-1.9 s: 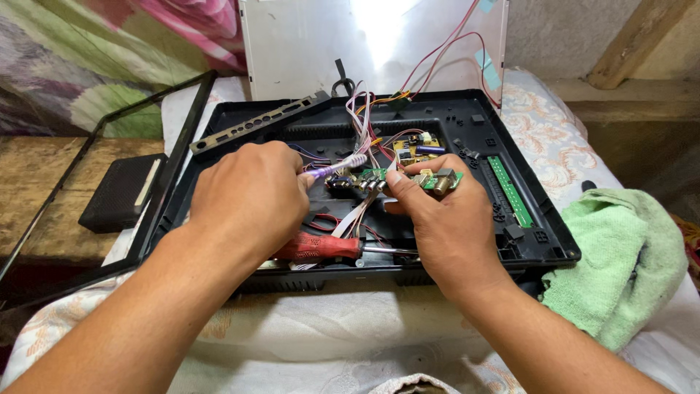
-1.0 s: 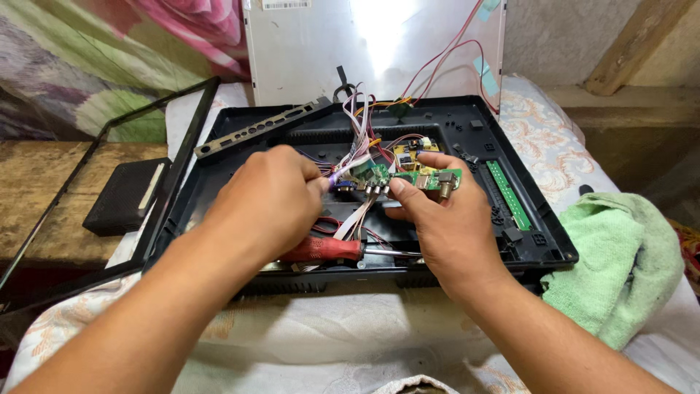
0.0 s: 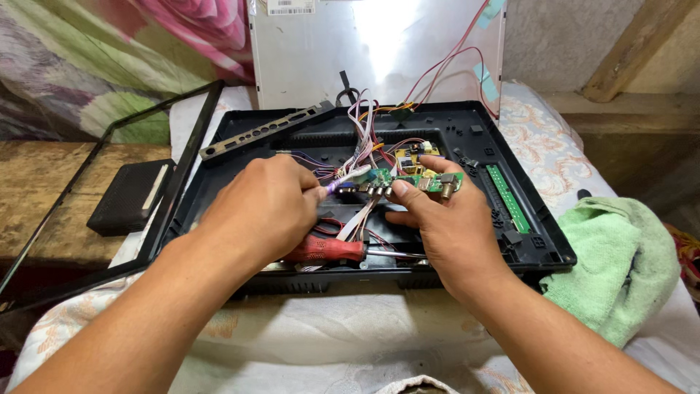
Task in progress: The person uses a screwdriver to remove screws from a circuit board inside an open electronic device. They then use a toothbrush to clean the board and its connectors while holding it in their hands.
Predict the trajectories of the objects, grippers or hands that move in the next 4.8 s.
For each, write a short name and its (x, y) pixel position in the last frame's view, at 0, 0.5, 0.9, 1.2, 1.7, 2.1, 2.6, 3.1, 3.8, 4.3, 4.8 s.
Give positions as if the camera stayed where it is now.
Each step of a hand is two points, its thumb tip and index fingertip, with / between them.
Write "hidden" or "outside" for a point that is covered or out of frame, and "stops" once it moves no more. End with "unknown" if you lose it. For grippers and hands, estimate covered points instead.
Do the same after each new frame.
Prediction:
purple and white toothbrush: (331, 187) (400, 183) (393, 186) (323, 196) (305, 196) (318, 195) (304, 175) (341, 164) (348, 174) (376, 168) (367, 161)
green circuit board with ports: (396, 183) (399, 183) (399, 181) (398, 183) (401, 181) (407, 180) (432, 166) (446, 148) (439, 152) (435, 152) (431, 153)
left hand: (326, 189)/(318, 201) (380, 192)/(373, 201) (376, 192)/(369, 205) (312, 198)/(303, 217) (294, 201)/(289, 210) (303, 202)/(301, 205) (292, 179)/(276, 197) (327, 167)/(305, 197) (337, 173)/(313, 190) (366, 166)/(344, 180) (353, 162)/(334, 176)
right hand: (401, 183)/(413, 160) (400, 185)/(408, 162) (398, 183)/(393, 180) (400, 182)/(402, 165) (410, 177)/(405, 174) (415, 177)/(411, 170) (467, 147)/(455, 156) (492, 128)/(466, 127) (478, 132)/(453, 138) stops

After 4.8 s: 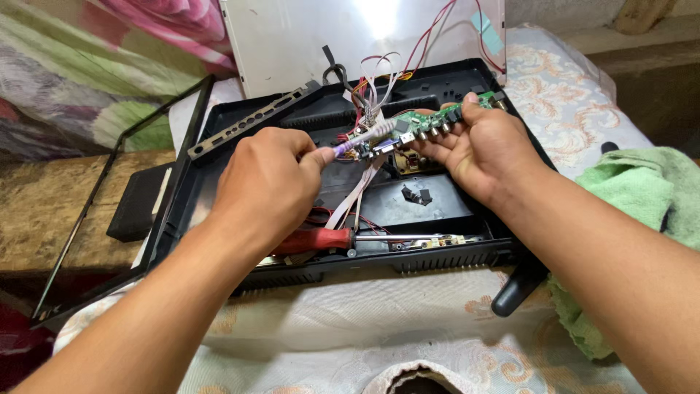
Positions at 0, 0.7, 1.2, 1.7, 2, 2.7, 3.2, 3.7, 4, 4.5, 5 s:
purple and white toothbrush: (343, 149) (344, 147) (353, 165) (361, 160) (349, 164) (382, 155) (383, 156) (335, 115) (334, 113) (327, 121) (350, 116)
pink and white wire bundle with connector: (372, 103) (372, 103) (372, 103) (372, 103) (372, 103) (372, 103) (372, 103) (356, 119) (358, 119) (357, 119) (363, 122)
left hand: (326, 152)/(312, 169) (333, 146)/(322, 159) (338, 167)/(326, 192) (351, 163)/(337, 178) (337, 166)/(325, 190) (375, 155)/(360, 176) (374, 161)/(358, 181) (347, 146)/(345, 157) (344, 148)/(343, 162) (354, 149)/(346, 165) (356, 150)/(359, 155)
right hand: (472, 94)/(444, 106) (472, 95)/(444, 107) (470, 95)/(443, 108) (463, 94)/(434, 110) (459, 98)/(432, 114) (456, 95)/(433, 112) (461, 89)/(430, 107) (457, 89)/(422, 111) (460, 89)/(428, 110) (459, 88)/(427, 111) (410, 115)/(405, 125)

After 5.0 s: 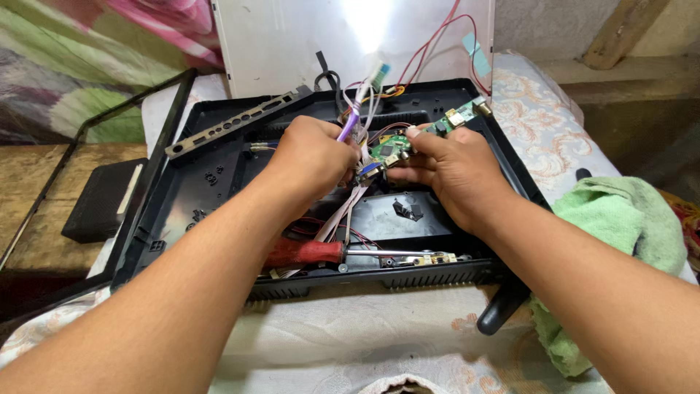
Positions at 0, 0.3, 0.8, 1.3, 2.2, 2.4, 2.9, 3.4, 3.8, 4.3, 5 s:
purple and white toothbrush: (351, 123) (362, 139) (358, 143) (377, 142) (355, 126) (356, 125) (358, 126) (364, 145) (376, 142) (331, 105) (313, 109)
pink and white wire bundle with connector: (363, 129) (365, 119) (354, 122) (359, 122) (349, 117) (349, 117) (345, 119) (353, 118) (355, 115) (346, 122) (350, 116)
left hand: (354, 157)/(357, 161) (343, 167)/(354, 159) (351, 173)/(345, 180) (362, 169)/(353, 174) (368, 162)/(354, 172) (367, 165)/(359, 169) (362, 154)/(359, 166) (357, 178)/(355, 181) (359, 172)/(352, 177) (339, 135)/(334, 151) (335, 132)/(318, 147)
right hand: (411, 128)/(404, 137) (415, 128)/(404, 136) (380, 158)/(387, 138) (382, 158)/(386, 153) (379, 158)/(391, 142) (381, 157)/(392, 141) (381, 160)/(391, 143) (383, 155)/(389, 150) (383, 159)/(390, 148) (389, 151)/(397, 144) (392, 149)/(402, 142)

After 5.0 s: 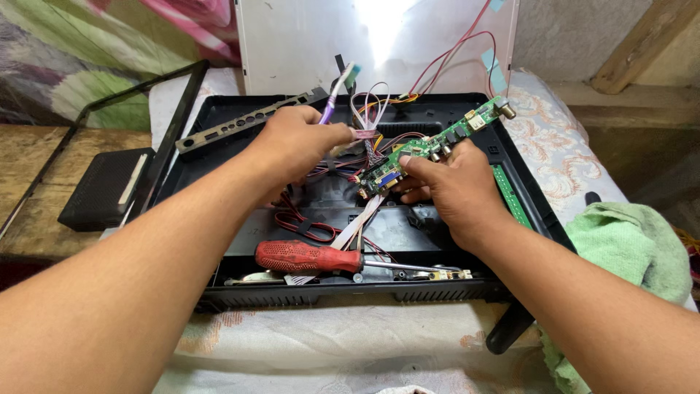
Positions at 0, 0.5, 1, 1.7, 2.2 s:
purple and white toothbrush: (328, 113) (386, 137) (392, 135) (384, 127) (385, 131)
pink and white wire bundle with connector: (365, 123) (370, 107) stops
left hand: (348, 138)/(329, 151) (371, 159)/(378, 159) (371, 163)/(368, 160) (371, 168)/(367, 162) (376, 163)/(370, 166)
right hand: (404, 159)/(414, 152) (403, 160)/(414, 150) (394, 162)/(397, 166) (392, 163)/(397, 168) (402, 157)/(404, 170)

